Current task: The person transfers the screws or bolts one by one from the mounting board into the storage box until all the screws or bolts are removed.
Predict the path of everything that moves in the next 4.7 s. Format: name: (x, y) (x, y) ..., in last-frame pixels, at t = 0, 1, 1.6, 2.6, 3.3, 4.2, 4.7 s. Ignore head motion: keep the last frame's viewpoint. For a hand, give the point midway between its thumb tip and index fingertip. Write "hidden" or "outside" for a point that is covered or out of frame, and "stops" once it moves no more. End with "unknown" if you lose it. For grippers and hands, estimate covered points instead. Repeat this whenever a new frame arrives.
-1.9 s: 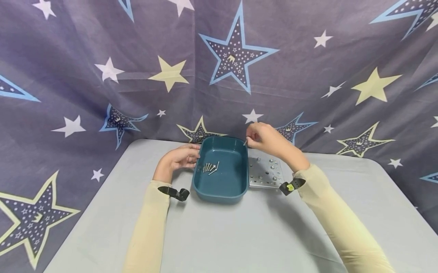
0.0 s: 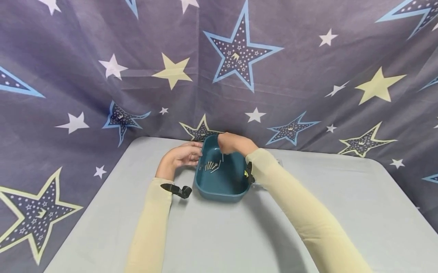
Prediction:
small silver screw: (222, 157) (225, 164) stops
right hand: (219, 149) (221, 158) (220, 156) (217, 154) (217, 157) (218, 157) (216, 152)

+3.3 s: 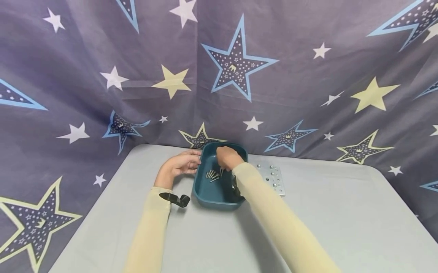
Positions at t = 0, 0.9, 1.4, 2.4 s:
right hand: (216, 163) (217, 164) (215, 159) (240, 156)

